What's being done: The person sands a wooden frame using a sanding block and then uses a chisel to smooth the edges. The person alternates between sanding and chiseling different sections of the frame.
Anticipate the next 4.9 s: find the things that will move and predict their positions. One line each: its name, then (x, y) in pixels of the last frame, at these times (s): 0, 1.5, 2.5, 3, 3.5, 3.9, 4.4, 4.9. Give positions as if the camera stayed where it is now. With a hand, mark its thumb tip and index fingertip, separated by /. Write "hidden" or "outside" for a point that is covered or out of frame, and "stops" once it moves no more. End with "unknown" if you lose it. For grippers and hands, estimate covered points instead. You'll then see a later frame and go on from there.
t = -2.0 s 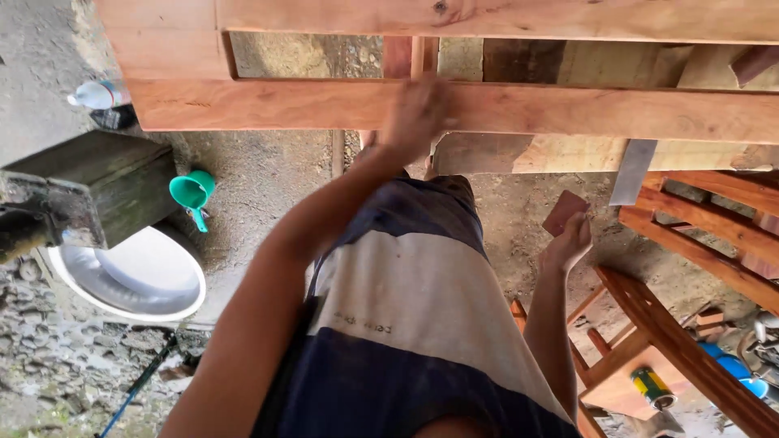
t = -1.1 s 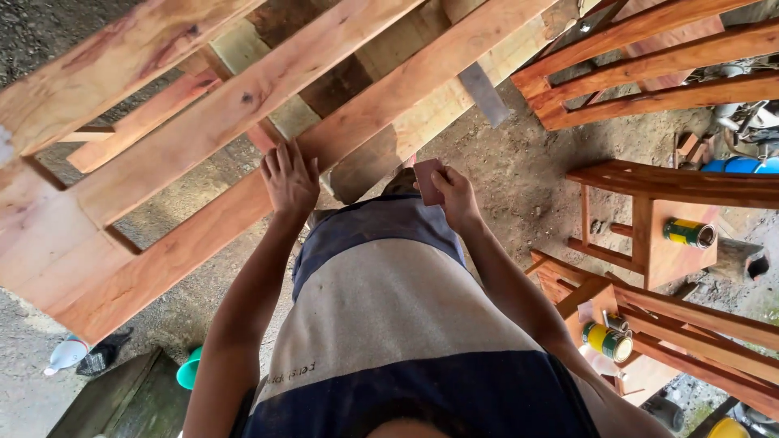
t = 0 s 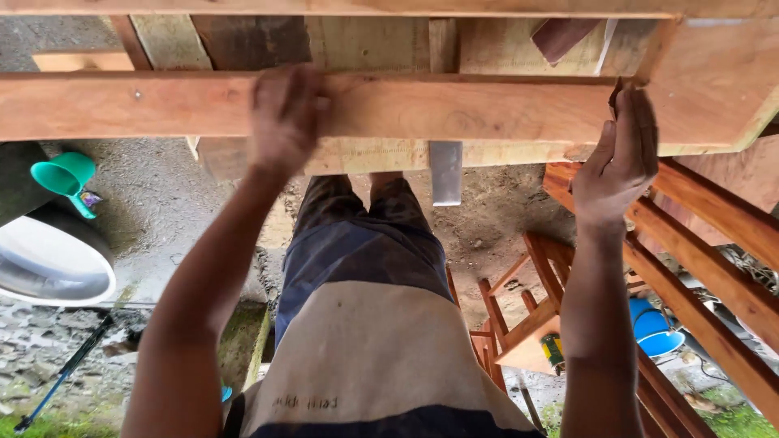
wide chisel with wooden handle: (446, 161) (446, 161) (428, 126) (472, 257) (451, 276) (481, 285) (487, 314) (482, 292)
reddish-brown sandpaper piece: (616, 97) (552, 158) (552, 137) stops
left hand: (315, 98)/(325, 80) (281, 71)/(276, 78) (372, 147)/(376, 81) (382, 152)/(389, 92) (377, 138)/(389, 69) (439, 218)/(458, 158) (433, 280)/(442, 244) (452, 306)/(447, 287)
right hand: (617, 121)/(624, 95) (582, 157)/(560, 152) (419, 147)/(427, 150) (475, 266)/(467, 276) (442, 294)/(445, 299) (484, 304)/(485, 306) (516, 357)/(510, 348) (463, 362)/(457, 368)

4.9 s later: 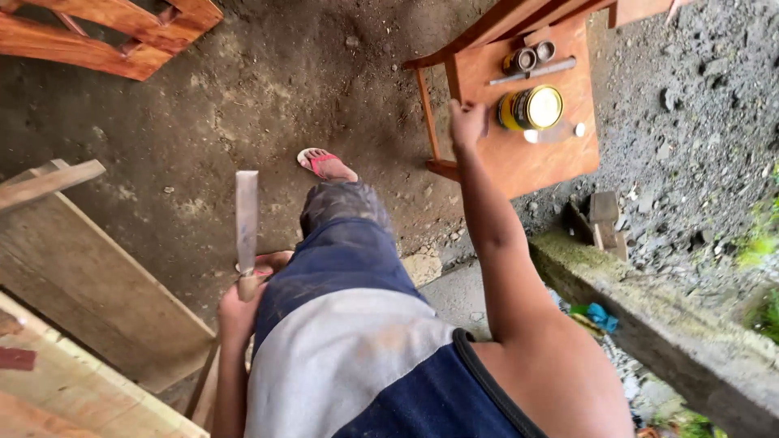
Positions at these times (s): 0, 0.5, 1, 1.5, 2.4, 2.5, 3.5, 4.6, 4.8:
wide chisel with wooden handle: (247, 237) (171, 303) (143, 347) outside outside outside hidden outside outside
small open yellow can: (520, 60) (509, 54) (496, 47) (200, 214) (44, 399) (39, 405) outside hidden hidden
left hand: (266, 284)/(252, 290) (229, 329)/(226, 339) (205, 349)/(205, 358) (117, 416)/outside outside outside (80, 404)/(79, 411) outside outside
right hand: (445, 102)/(464, 101) (433, 41)/(444, 42) (458, 42)/(475, 45) (209, 224)/(202, 205) (63, 405)/(9, 401) (60, 407)/(1, 410) outside outside outside

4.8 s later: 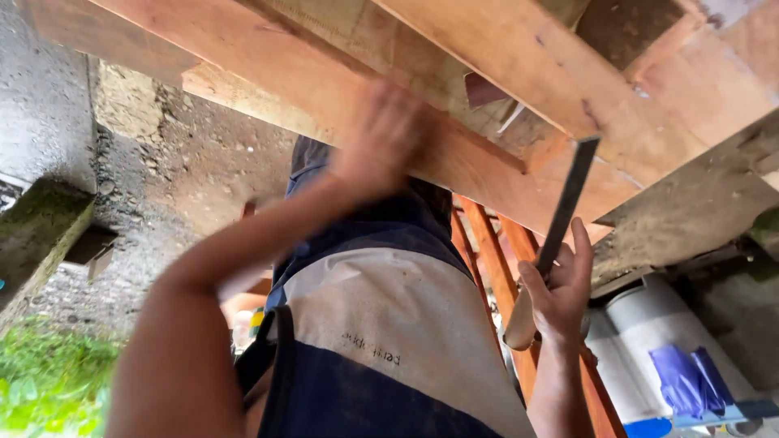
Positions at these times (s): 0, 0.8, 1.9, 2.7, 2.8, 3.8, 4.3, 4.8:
wide chisel with wooden handle: (554, 237) (442, 163) (442, 156) (425, 139) (401, 131) (423, 138) (413, 188) (455, 170)
left hand: (404, 130)/(422, 102) (270, 40)/(267, 1) (269, 44)/(270, 4) (272, 52)/(271, 11) (267, 49)/(268, 9) (266, 53)/(267, 11) (293, 59)/(298, 30) (277, 48)/(282, 14)
right hand: (523, 263)/(577, 221) (449, 197)/(446, 149) (452, 191)/(444, 141) (437, 177)/(426, 124) (422, 173)/(409, 121) (440, 176)/(427, 123) (436, 227)/(427, 181) (465, 201)/(461, 162)

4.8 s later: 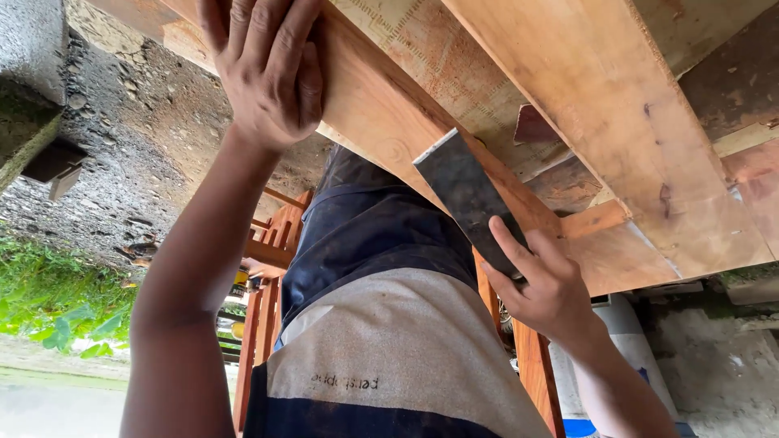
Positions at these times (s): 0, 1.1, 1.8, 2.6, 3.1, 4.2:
wide chisel with wooden handle: (487, 225) (464, 202) (450, 204) (466, 209) (424, 205) (667, 284)
folded reddish-brown sandpaper piece: (533, 125) (533, 125) (533, 125) (533, 125) (533, 125) (555, 140)
left hand: (302, 47)/outside (303, 56)/(314, 3) (305, 56)/(318, 8) (300, 54)/(316, 8) (306, 59)/(315, 10) (560, 154)/(540, 121)
right hand: (488, 261)/(497, 222) (475, 240)/(479, 202) (455, 246)/(462, 209) (470, 253)/(481, 207) (441, 252)/(447, 206) (624, 292)/(687, 280)

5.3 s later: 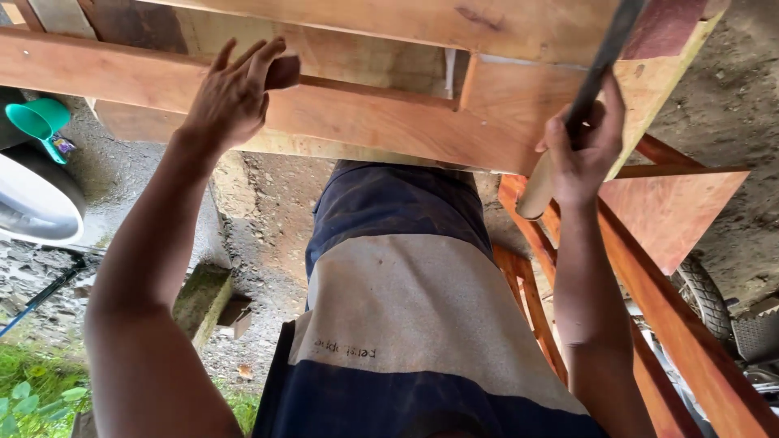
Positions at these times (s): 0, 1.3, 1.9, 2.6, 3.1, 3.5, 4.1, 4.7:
wide chisel with wooden handle: (584, 97) (562, 126) (581, 118) (600, 114) (592, 117) (591, 121) (588, 121) (582, 132)
folded reddish-brown sandpaper piece: (282, 72) (224, 83) (442, 115) (346, 77) (389, 97) (446, 115) (323, 108) (439, 124)
left hand: (279, 95)/(289, 46) (263, 106)/(273, 74) (425, 117)/(457, 107) (363, 93)/(380, 87) (385, 113)/(392, 91) (406, 120)/(437, 106) (348, 132)/(361, 105) (409, 135)/(436, 135)
right hand: (555, 115)/(608, 73) (566, 106)/(620, 78) (572, 100)/(637, 70) (579, 109)/(637, 82) (576, 111)/(637, 84) (578, 109)/(639, 84) (579, 112)/(639, 92) (592, 110)/(652, 90)

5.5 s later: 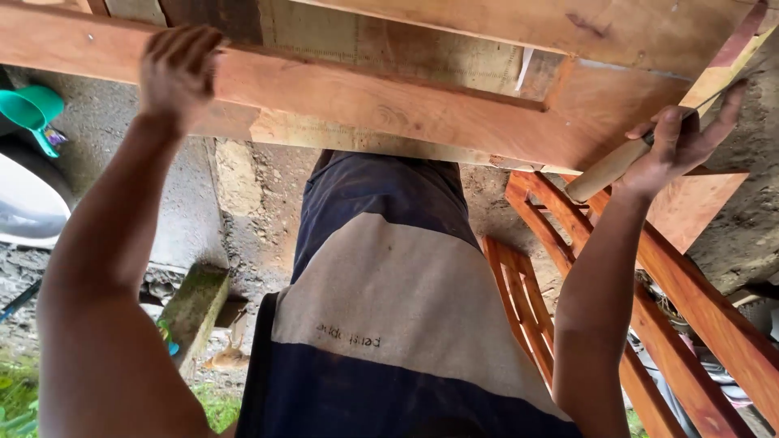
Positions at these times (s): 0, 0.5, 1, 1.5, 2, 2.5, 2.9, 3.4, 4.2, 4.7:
wide chisel with wooden handle: (667, 128) (678, 113) (702, 131) (669, 140) (721, 77) (669, 78) (661, 74) (662, 91) (662, 91) (645, 115)
folded reddish-brown sandpaper piece: (209, 55) outside hidden hidden hidden hidden hidden hidden hidden hidden
left hand: (208, 39)/(223, 35) (370, 67)/(359, 12) (545, 152)/(543, 109) (445, 84)/(440, 68) (476, 87)/(470, 79) (469, 90)/(464, 92) (468, 92)/(463, 92) (468, 87)/(467, 85) (468, 87)/(465, 82) (469, 85)/(469, 79)
right hand: (678, 104)/(742, 87) (666, 99)/(730, 79) (685, 168)/(681, 142) (672, 180)/(682, 106) (735, 104)/(687, 56) (717, 86)/(643, 59) (706, 84)/(632, 56) (699, 115)/(636, 72) (697, 111)/(638, 74) (668, 141)/(627, 90)

